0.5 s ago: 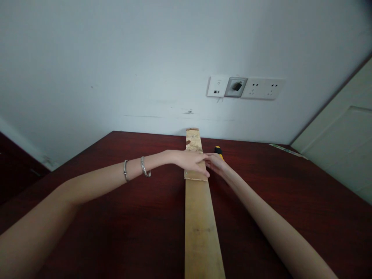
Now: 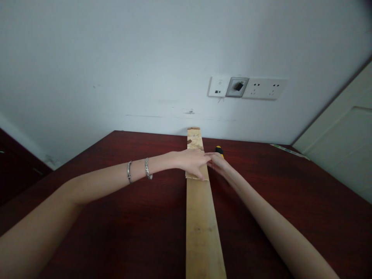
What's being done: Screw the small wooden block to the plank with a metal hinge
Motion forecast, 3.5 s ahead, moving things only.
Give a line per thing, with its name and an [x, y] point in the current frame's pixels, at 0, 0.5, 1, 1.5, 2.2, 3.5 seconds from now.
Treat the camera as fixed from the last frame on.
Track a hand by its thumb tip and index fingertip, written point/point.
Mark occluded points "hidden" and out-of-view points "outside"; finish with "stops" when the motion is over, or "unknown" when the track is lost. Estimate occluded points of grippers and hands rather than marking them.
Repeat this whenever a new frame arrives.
small hinged wooden block: [196, 174] [192, 165] [177, 168] [178, 172] stops
left hand: [204, 181]/[210, 166] [196, 173]/[207, 151] [170, 175]/[184, 152] [170, 184]/[183, 156] [171, 190]/[183, 157] unknown
right hand: [200, 156]/[198, 154] [201, 154]/[199, 155] [201, 156]/[201, 155] [202, 156]/[200, 154] [203, 155]/[201, 154] [204, 154]/[211, 148]

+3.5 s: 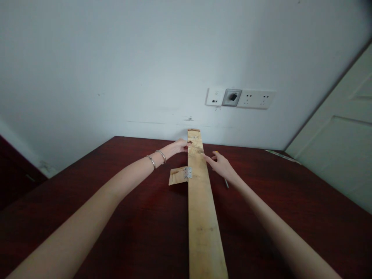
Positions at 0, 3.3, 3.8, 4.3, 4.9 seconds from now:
long wooden plank: [201, 195] [302, 194] [303, 196] [300, 196] [291, 183]
small hinged wooden block: [178, 176] [258, 186] stops
right hand: [204, 159]/[210, 153] [312, 250]/[319, 230] [313, 250]/[321, 231] [313, 248]/[322, 230] [270, 183]/[263, 176]

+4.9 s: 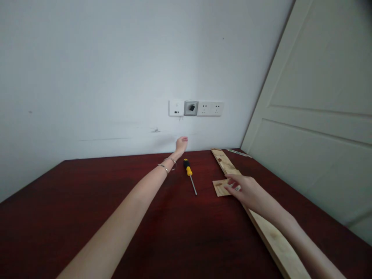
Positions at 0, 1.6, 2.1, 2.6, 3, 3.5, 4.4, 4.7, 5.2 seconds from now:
black and yellow screwdriver: [189, 171] [214, 164] stops
left hand: [186, 144]/[188, 139] [144, 164]/[148, 161] [144, 164]/[149, 161] [143, 164]/[148, 161] [143, 164]/[147, 161] [139, 177]/[144, 172] [145, 178]/[147, 173] stops
right hand: [227, 185]/[223, 178] [209, 157]/[211, 154] unknown

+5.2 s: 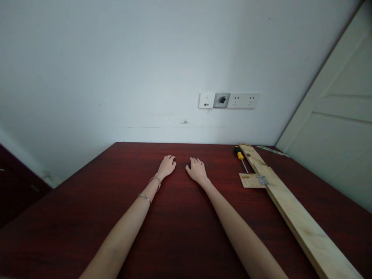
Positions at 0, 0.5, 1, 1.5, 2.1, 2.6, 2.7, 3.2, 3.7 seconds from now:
long wooden plank: [279, 191] [279, 191] [279, 191] [282, 192] [252, 183] [212, 189] [208, 189] [202, 187] [200, 186]
small hinged wooden block: [252, 181] [252, 181] [256, 179] [256, 179] [229, 170] [193, 178] [189, 178] [183, 179] [181, 178]
left hand: [174, 162]/[175, 158] [183, 157]/[181, 150] [250, 190]/[251, 174] [252, 188]/[255, 176] [225, 181]/[228, 165] [189, 188]/[195, 173] [185, 187]/[192, 174] [180, 187]/[187, 174] [178, 186]/[186, 173]
right hand: [187, 166]/[191, 159] [222, 151]/[228, 140] [283, 213]/[304, 202] [285, 217]/[299, 203] [256, 209]/[270, 193] [212, 213]/[225, 200] [206, 212]/[221, 199] [200, 211]/[214, 198] [199, 211]/[213, 198]

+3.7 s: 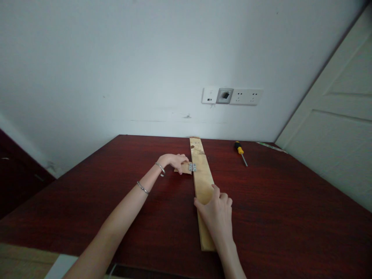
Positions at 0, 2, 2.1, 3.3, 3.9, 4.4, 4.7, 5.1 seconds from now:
long wooden plank: [202, 176] [205, 183] stops
black and yellow screwdriver: [241, 151] [243, 152] [243, 152] [205, 133] [200, 138] stops
right hand: [200, 197]/[214, 187] [238, 148]/[241, 147] [239, 148]/[242, 147] [203, 134]/[203, 130] [198, 139]/[202, 127] stops

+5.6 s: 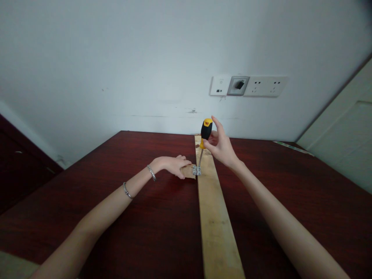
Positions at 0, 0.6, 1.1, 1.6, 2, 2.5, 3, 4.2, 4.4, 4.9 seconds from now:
right hand: [203, 142]/[210, 117] [202, 137]/[205, 121] [200, 136]/[197, 122] [201, 134]/[198, 120] [202, 132]/[200, 117] [203, 133]/[200, 118] [205, 134]/[199, 120] [204, 134]/[200, 118] [204, 136]/[198, 121] [200, 135]/[200, 118]

